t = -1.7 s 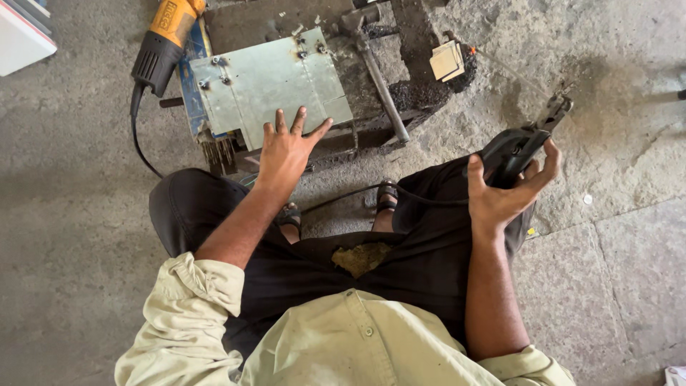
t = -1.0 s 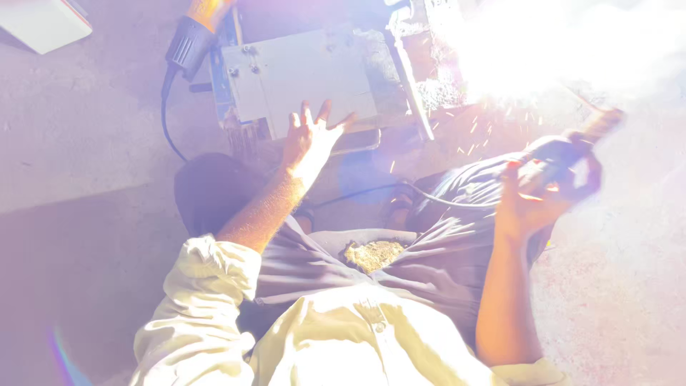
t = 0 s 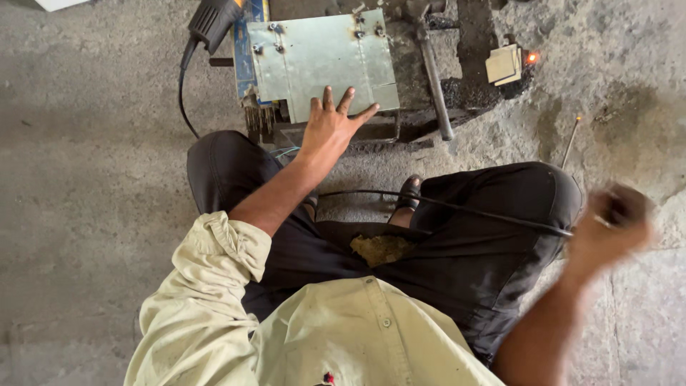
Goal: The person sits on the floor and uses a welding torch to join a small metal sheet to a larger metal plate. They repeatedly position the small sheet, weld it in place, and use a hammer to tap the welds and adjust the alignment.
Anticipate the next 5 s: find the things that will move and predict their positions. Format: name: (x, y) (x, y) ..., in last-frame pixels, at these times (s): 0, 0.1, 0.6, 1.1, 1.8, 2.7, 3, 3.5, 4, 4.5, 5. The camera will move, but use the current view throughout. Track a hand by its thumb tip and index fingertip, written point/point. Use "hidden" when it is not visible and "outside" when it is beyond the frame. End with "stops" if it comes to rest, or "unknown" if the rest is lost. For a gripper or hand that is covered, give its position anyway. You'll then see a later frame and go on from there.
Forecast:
black welding electrode holder with rod: (606, 223) (586, 234) (586, 234) (586, 234) (586, 234) (586, 234) (586, 234) (586, 234) (621, 217) (546, 207) (446, 202)
right hand: (601, 191)/(608, 184) (497, 164)/(492, 154) (395, 113)/(395, 106) (393, 108)/(395, 104) (393, 107)/(394, 102) (393, 106)/(395, 102) (394, 104)/(397, 97) (623, 251)/(589, 258) (606, 224)/(604, 214) (559, 240)/(566, 202) (421, 219)/(477, 194)

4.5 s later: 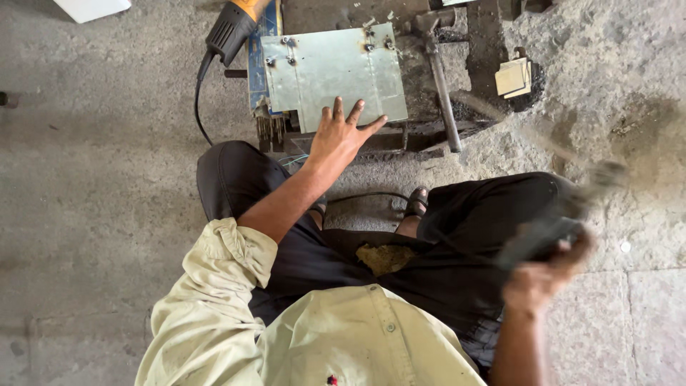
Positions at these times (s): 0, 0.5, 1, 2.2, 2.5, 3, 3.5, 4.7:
black welding electrode holder with rod: (552, 227) (451, 219) (446, 216) (448, 216) (444, 214) (447, 214) (619, 257) (579, 239)
left hand: (351, 133)/(385, 119) (349, 131)/(384, 118) (347, 128)/(384, 117) (348, 129)/(383, 116) (348, 128)/(384, 116) (354, 132)/(371, 116) (349, 131)/(384, 116) (333, 124)/(357, 118)
right hand: (566, 261)/(573, 223) (426, 234)/(483, 211) (423, 230)/(477, 207) (422, 231)/(480, 207) (420, 228)/(473, 201) (419, 230)/(473, 199) (658, 284)/(640, 245) (447, 122)/(453, 109)

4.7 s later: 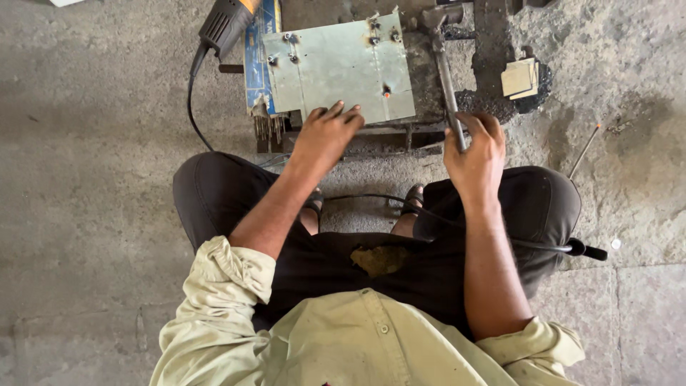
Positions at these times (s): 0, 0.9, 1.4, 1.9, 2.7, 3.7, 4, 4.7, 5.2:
black welding electrode holder with rod: (584, 250) (584, 250) (584, 250) (596, 254) (453, 257) (448, 256) (447, 252) stops
left hand: (334, 125)/(359, 118) (315, 107)/(264, 94) (287, 80)/(244, 50) (295, 91)/(252, 73) (297, 86)/(259, 73) stops
right hand: (454, 127)/(461, 113) (447, 134)/(461, 117) (618, 259)/(595, 284) (640, 259)/(593, 233) (430, 263)/(480, 248) (425, 262)/(470, 246) (425, 259)/(468, 243) stops

